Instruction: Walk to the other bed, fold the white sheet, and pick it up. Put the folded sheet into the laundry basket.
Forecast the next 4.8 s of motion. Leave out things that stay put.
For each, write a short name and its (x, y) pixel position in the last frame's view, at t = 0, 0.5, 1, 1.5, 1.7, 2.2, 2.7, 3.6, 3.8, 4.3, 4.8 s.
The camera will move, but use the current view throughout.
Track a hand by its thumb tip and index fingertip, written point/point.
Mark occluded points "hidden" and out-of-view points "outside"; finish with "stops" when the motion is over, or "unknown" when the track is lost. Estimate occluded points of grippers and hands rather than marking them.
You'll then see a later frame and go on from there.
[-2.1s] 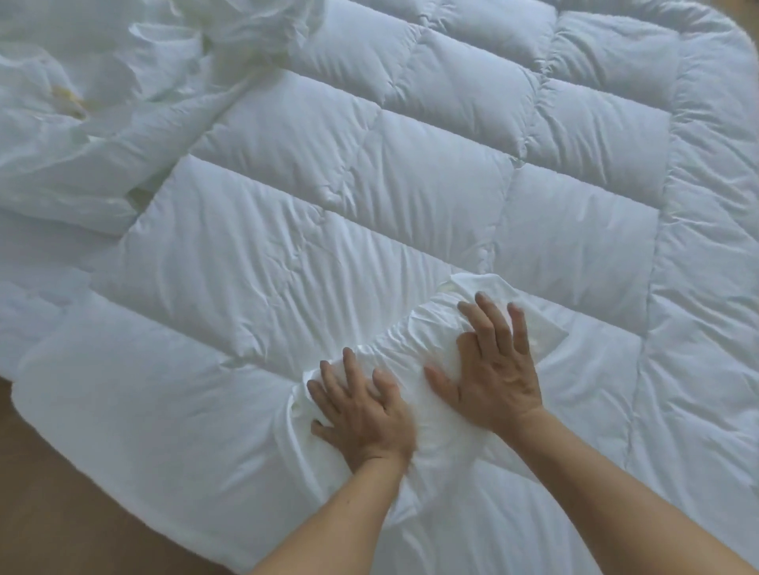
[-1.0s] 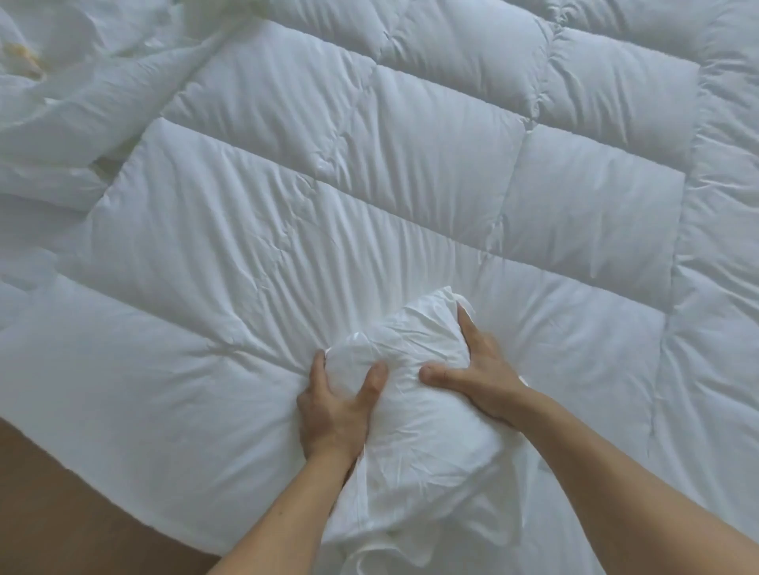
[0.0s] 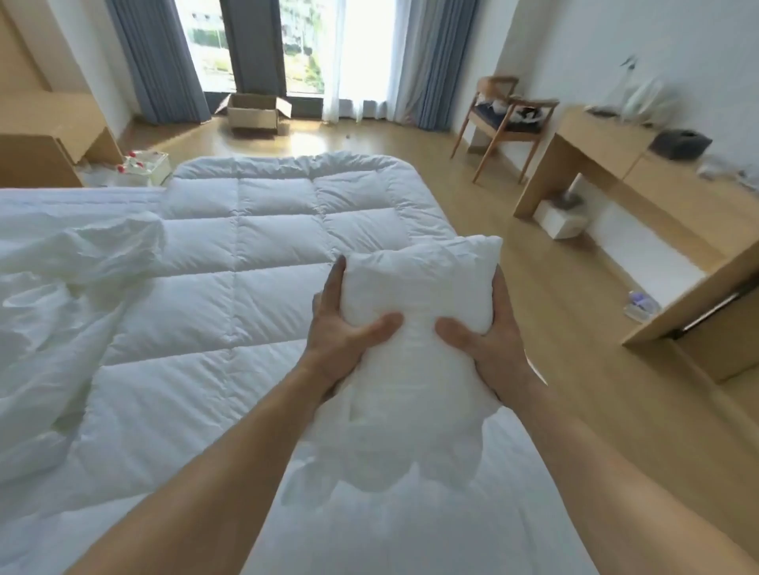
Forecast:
folded white sheet: (409, 362) outside hidden hidden hidden hidden hidden hidden hidden hidden hidden
left hand: (401, 323)/(348, 254) outside unknown
right hand: (434, 324)/(485, 253) outside unknown

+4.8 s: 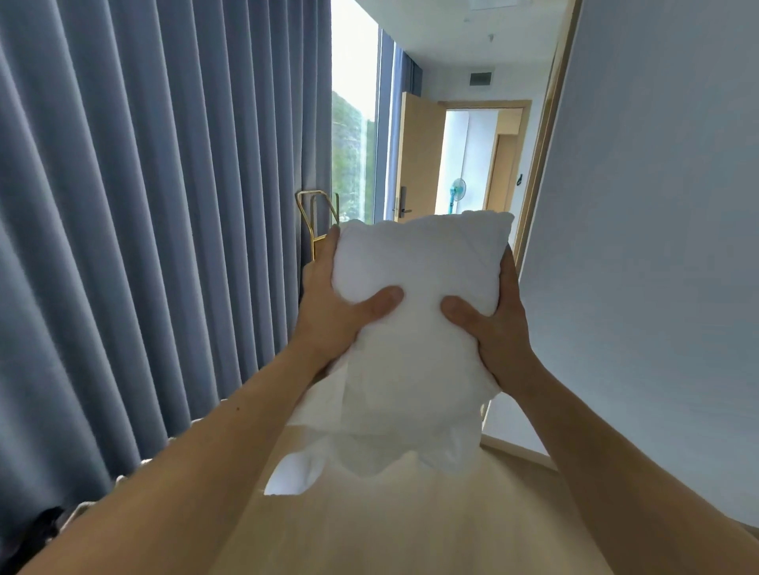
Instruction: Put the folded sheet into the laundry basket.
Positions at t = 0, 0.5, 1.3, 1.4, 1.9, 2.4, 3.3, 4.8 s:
folded white sheet: (412, 344) (400, 261) (429, 219) (430, 218) (438, 207) (460, 200) (469, 196) (469, 186)
left hand: (401, 290)/(353, 220) (394, 232)/(367, 201) (426, 202)/(408, 186) (427, 203)/(410, 187) (436, 196)/(425, 182) (459, 190)/(449, 178) (468, 189)/(461, 181) (468, 181)/(462, 175)
right hand: (445, 298)/(496, 233) (414, 233)/(446, 208) (439, 204)/(458, 189) (440, 203)/(457, 190) (447, 195)/(461, 186) (467, 191)/(480, 182) (474, 189)/(485, 181) (472, 181)/(479, 176)

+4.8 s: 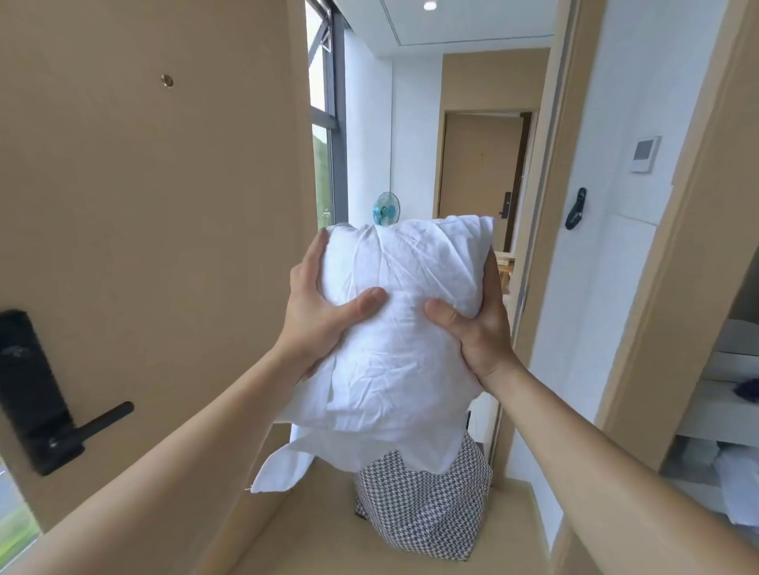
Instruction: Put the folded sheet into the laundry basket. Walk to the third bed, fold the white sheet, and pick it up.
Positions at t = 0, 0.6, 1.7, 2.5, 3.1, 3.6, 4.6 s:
folded white sheet: (396, 346) (393, 287) (413, 416) (392, 407) (405, 434) stops
houndstooth laundry bag: (425, 498) (425, 498) (425, 498) (422, 464) (416, 448) (413, 441) (388, 368)
left hand: (383, 295)/(327, 228) (389, 260)/(365, 236) (398, 398)/(391, 408) (370, 392)/(370, 394) (359, 386)/(357, 394) (356, 394)/(352, 389) (282, 340)/(264, 324)
right hand: (421, 299)/(473, 235) (404, 263)/(436, 238) (420, 399)/(432, 389) (396, 399)/(409, 386) (401, 436)/(407, 439) (401, 417)/(409, 419) (316, 330)/(308, 315)

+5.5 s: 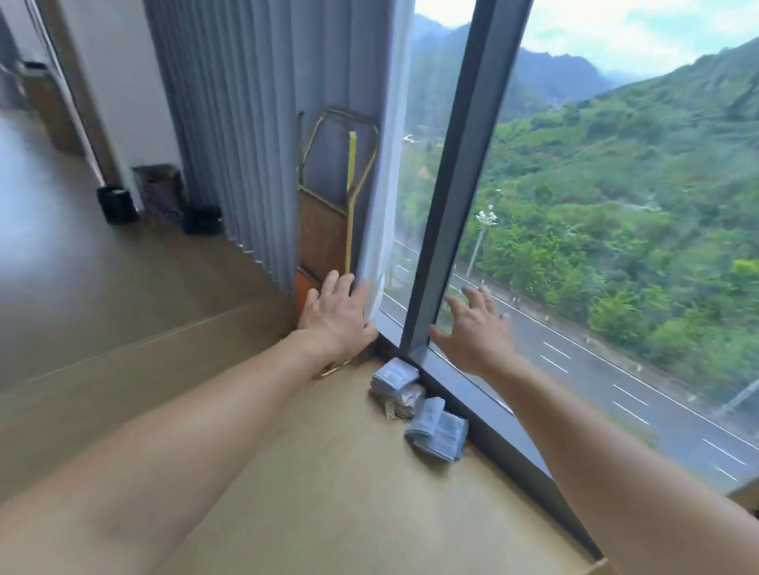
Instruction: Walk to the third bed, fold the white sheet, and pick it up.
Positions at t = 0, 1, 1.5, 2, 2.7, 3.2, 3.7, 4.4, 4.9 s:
left hand: (372, 317)/(363, 276) (131, 176)/(109, 149) (96, 133)/(80, 113) (29, 110)/(6, 91) outside outside outside outside outside
right hand: (430, 324)/(447, 293) (178, 170)/(185, 157) (123, 134)/(130, 123) (64, 116)/(67, 105) (25, 90)/(29, 81) outside outside outside outside

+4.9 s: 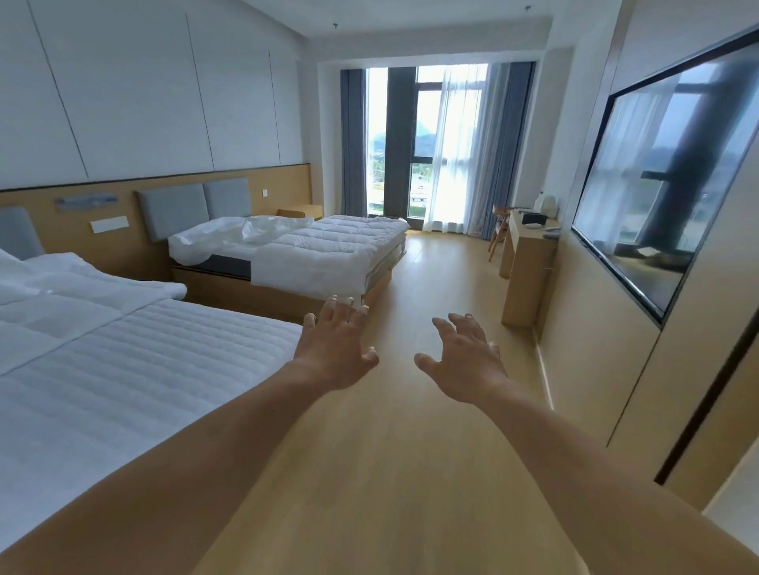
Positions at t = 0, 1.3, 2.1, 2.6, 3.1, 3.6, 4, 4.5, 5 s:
left hand: (375, 345)/(364, 302) (344, 222)/(337, 208) (298, 198)/(290, 189) (270, 196)/(263, 189) (229, 192)/(221, 186) (208, 190)/(201, 185) (203, 194)/(198, 190) (203, 211)/(202, 209) (203, 234)/(201, 230)
right hand: (417, 351)/(437, 314) (363, 222)/(367, 211) (315, 200)/(317, 193) (285, 198)/(286, 192) (243, 191)/(242, 185) (221, 192)/(222, 187) (215, 197)/(217, 194) (216, 213)/(222, 213) (216, 235)/(229, 232)

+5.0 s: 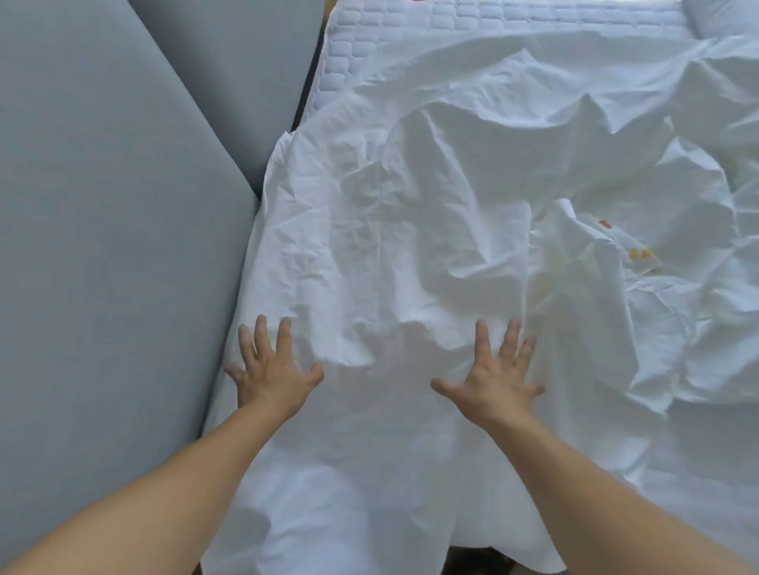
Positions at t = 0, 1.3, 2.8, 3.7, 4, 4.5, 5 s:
crumpled stained white sheet: (498, 273) (472, 309) (626, 263) (584, 265) (657, 241) (618, 277) (600, 278)
left hand: (322, 360)/(282, 318) (316, 368)/(243, 339) (528, 428)/(517, 411) (548, 274)/(516, 265) (709, 170)/(686, 153) (559, 382)/(519, 375) (564, 374)/(533, 347)
right hand: (432, 380)/(483, 318) (481, 393)/(489, 394) (637, 432)/(633, 462) (595, 308)/(647, 287) outside (665, 401)/(688, 388) (612, 405)/(622, 375)

